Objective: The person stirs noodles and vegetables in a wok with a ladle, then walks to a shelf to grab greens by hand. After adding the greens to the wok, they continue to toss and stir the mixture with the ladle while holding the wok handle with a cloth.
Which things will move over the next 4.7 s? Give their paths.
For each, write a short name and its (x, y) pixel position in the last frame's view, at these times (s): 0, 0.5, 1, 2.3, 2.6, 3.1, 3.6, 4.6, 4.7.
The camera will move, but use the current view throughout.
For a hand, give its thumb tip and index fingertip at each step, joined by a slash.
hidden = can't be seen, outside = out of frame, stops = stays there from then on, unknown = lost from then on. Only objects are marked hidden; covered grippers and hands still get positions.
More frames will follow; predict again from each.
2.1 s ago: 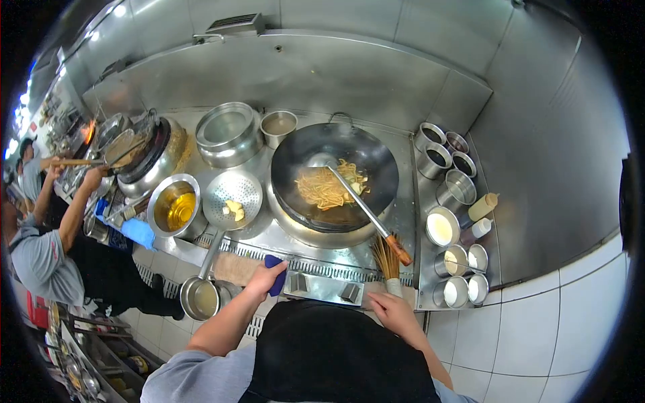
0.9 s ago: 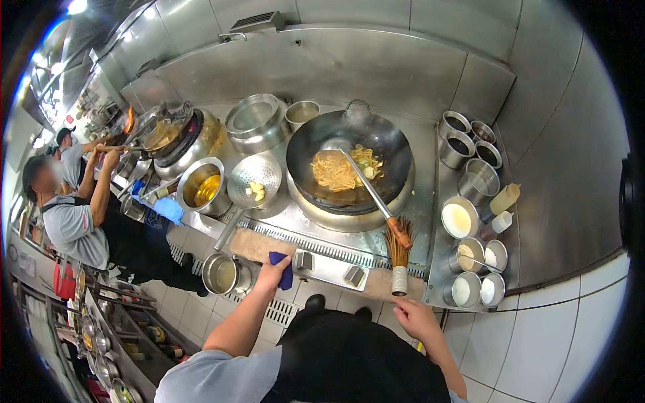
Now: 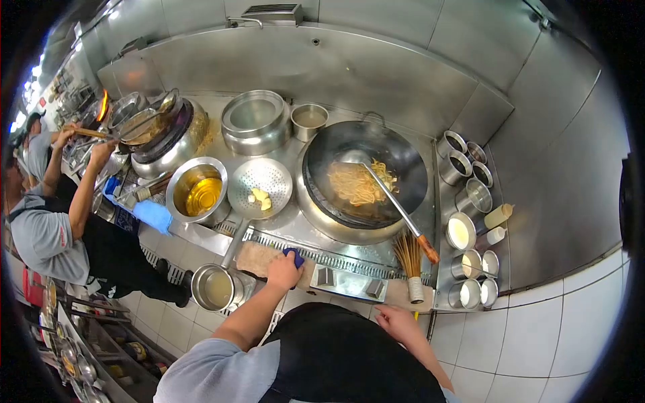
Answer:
long steel ladle with wooden grip: (390, 196) (390, 196) (390, 196) (388, 191) (407, 189) (417, 198) (411, 185) (400, 184) (400, 188)
perforated steel skimmer: (259, 190) (259, 190) (260, 190) (265, 173) (321, 149) (355, 144) (331, 114) (260, 193) (259, 192)
pale yellow food chunks: (260, 198) (260, 198) (260, 198) (266, 183) (315, 160) (341, 151) (362, 173) stops
left hand: (303, 267)/(290, 259) (294, 273)/(283, 253) (236, 264)/(225, 254) (271, 263)/(266, 260) (313, 240)/(307, 237) (325, 218)/(317, 208) (303, 201)/(288, 184) (257, 254)/(259, 255) (253, 255)/(253, 253)
right hand: (377, 317)/(376, 306) (362, 318)/(363, 309) (358, 321)/(359, 311) (412, 235)/(412, 217) (415, 241)/(417, 241) (428, 255)/(431, 240) (427, 248)/(431, 230) (413, 228)/(416, 217) (413, 239)/(417, 225)

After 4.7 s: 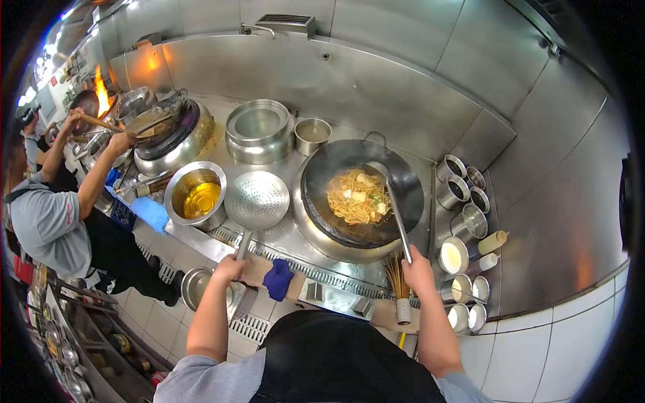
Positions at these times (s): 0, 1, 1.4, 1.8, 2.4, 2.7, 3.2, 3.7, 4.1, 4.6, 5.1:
black wok: (364, 191) (364, 191) (364, 191) (364, 191) (364, 191) (363, 193) (364, 199) (364, 204) (360, 211) (357, 213) (362, 201)
long steel ladle with wooden grip: (396, 210) (372, 219) (368, 225) (379, 222) (391, 217) (409, 225) (399, 241) (400, 268) (401, 250) (393, 238) (391, 235)
dark blue cloth: (278, 279) (285, 275) (292, 266) (312, 266) (341, 248) (347, 247) (345, 261) (349, 266) (336, 282) (329, 292) (334, 275)
noodles with vegetables: (358, 198) (357, 199) (359, 197) (358, 197) (357, 197) (357, 200) (361, 202) (359, 213) (363, 198) (368, 182) (365, 188)
left hand: (245, 263)/(245, 262) (285, 264)/(284, 267) (286, 250)/(305, 254) (314, 251)/(325, 259) (336, 228)/(349, 242) (351, 228)/(353, 236) (349, 248)/(349, 250) (353, 248)/(353, 255) (343, 272)/(343, 271) (338, 275)/(338, 275) (341, 263)/(339, 264)
right hand: (404, 261)/(409, 248) (384, 275)/(388, 263) (386, 277)/(392, 263) (393, 277)/(396, 263) (402, 256)/(402, 255) (431, 285)/(436, 270) (420, 296)/(423, 278) (435, 322)/(437, 302) (425, 310)/(431, 288) (410, 294)/(419, 275) (405, 289)/(412, 272)

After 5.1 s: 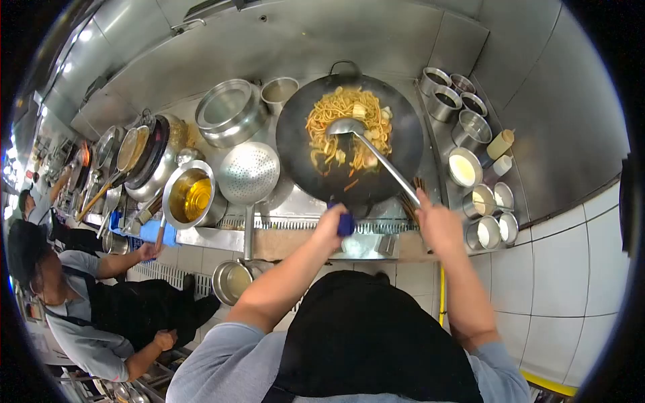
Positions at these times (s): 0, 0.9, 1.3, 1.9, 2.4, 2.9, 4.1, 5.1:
black wok: (350, 139) (346, 128) stops
long steel ladle with wooden grip: (385, 161) (403, 129) (366, 131) (401, 126) (399, 156) (386, 164) (410, 155) (389, 149)
dark blue cloth: (345, 223) (348, 189) (350, 190) (341, 192) (341, 192) (341, 191) (346, 188) (348, 187)
noodles with vegetables: (349, 125) (340, 132) stops
left hand: (346, 208)/(346, 209) (348, 175)/(348, 178) (347, 174)/(348, 176) (340, 172)/(346, 181) (338, 172)/(346, 182) (341, 171)/(346, 181) (347, 173)/(347, 177) (345, 172)/(347, 176)
right hand: (420, 215)/(421, 195) (423, 169)/(426, 152) (415, 156)/(404, 136) (447, 181)/(446, 160) (447, 204)/(445, 186) (429, 215)/(428, 198) (454, 218)/(455, 196) (411, 192)/(413, 174)

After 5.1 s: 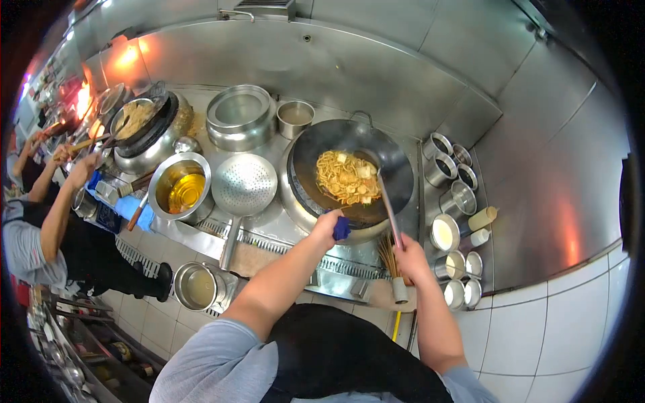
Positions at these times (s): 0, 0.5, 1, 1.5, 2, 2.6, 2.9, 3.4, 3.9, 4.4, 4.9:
black wok: (353, 172) (352, 171) (351, 171) (351, 171) (351, 171) (351, 171) (351, 171) (351, 171) (351, 171) (351, 179) (348, 192)
long steel ladle with wooden grip: (387, 203) (371, 183) (402, 205) (404, 236) (391, 222) (378, 228) (399, 222) (388, 211) (383, 209) (397, 253) (397, 225)
dark blue cloth: (341, 228) (340, 229) (310, 251) (312, 263) (289, 273) (279, 274) (273, 276) (292, 269) (340, 228) (344, 246) (328, 272)
noodles with vegetables: (348, 178) (346, 179) (346, 182) (346, 181) (345, 180) (345, 180) (343, 180) (346, 180) (343, 180) (346, 182) (355, 167)
left hand: (341, 213)/(343, 216) (341, 212)/(342, 215) (318, 233)/(320, 241) (323, 247)/(323, 254) (296, 257)/(300, 265) (286, 259)/(290, 267) (279, 260)/(284, 269) (298, 251)/(302, 260) (335, 207)/(344, 217) (345, 227)/(345, 228) (333, 258)/(332, 258)
right hand: (396, 246)/(402, 230) (381, 224)/(381, 211) (437, 269)/(439, 248) (406, 294)/(411, 293) (392, 287)/(393, 286) (397, 288)/(404, 281) (421, 291)/(428, 283) (402, 271)/(410, 265) (387, 264)/(390, 266) (436, 305)/(438, 280) (420, 287)/(421, 261)

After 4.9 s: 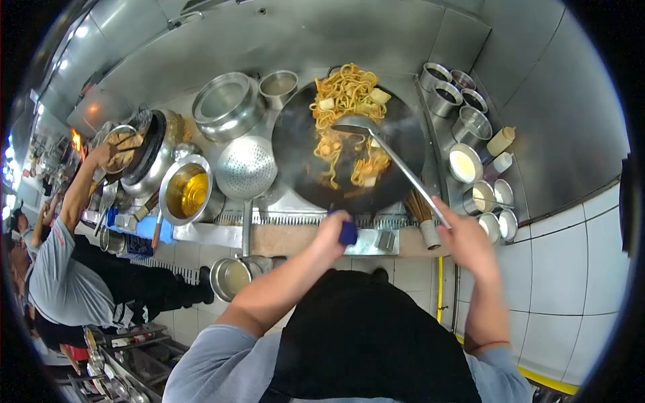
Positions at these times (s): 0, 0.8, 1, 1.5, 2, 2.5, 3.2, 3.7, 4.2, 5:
black wok: (349, 144) (348, 126) stops
long steel ladle with wooden grip: (401, 165) (415, 169) (431, 156) (406, 162) (276, 275) (243, 298) (241, 297) (274, 263) (396, 129) (371, 123)
dark blue cloth: (347, 232) (346, 184) (343, 183) (321, 299) (275, 356) (263, 398) (253, 384) (271, 344) (315, 301) (344, 185)
noodles with vegetables: (350, 117) (345, 136) (347, 129) stops
left hand: (348, 216)/(347, 216) (343, 168)/(344, 171) (337, 158)/(346, 172) (325, 284)/(326, 285) (277, 345)/(279, 345) (258, 390)/(261, 388) (251, 376)/(255, 376) (272, 333)/(273, 333) (314, 287)/(315, 285) (331, 165)/(347, 174)
right hand: (444, 229)/(438, 199) (456, 253)/(457, 222) (461, 250)/(464, 220) (422, 220)/(416, 207) (353, 317)/(331, 308) (259, 309)/(262, 309) (267, 311)/(267, 308) (335, 295)/(309, 290) (411, 172)/(410, 163) (399, 165)/(392, 152)

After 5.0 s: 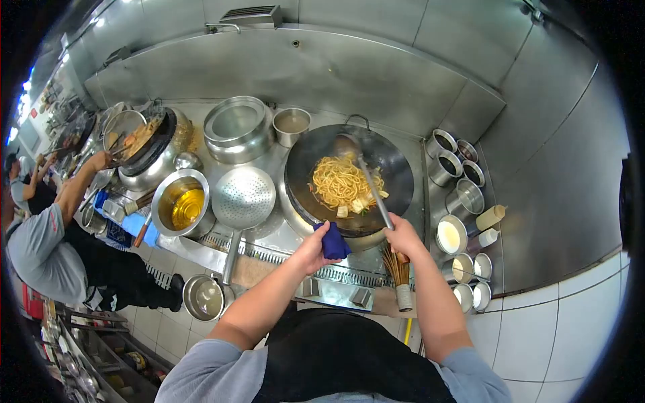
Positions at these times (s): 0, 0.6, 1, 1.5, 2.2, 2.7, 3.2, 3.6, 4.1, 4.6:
long steel ladle with wooden grip: (372, 186) (399, 208) (371, 212) (391, 231) (405, 204) (393, 212) (397, 223) (384, 171) (394, 181) (392, 186)
dark blue cloth: (334, 241) (333, 241) (333, 241) (340, 238) (337, 239) (339, 240) (338, 240) (337, 240) (338, 240) (320, 270)
left hand: (326, 220)/(339, 230) (335, 223)/(341, 231) (335, 223)/(339, 230) (342, 221)/(341, 225) (341, 226)/(340, 229) (342, 226)/(340, 229) (340, 226)/(340, 229) (340, 224)/(340, 229) (341, 225)/(342, 230) (326, 251)/(330, 263)
right hand: (389, 231)/(385, 217) (425, 272)/(431, 255) (401, 266)/(404, 252) (388, 284)/(395, 284) (406, 250)/(410, 253) (412, 270)/(412, 269) (422, 274)/(427, 263) (400, 213)/(404, 209) (420, 226)/(423, 214) (412, 234)/(414, 224)

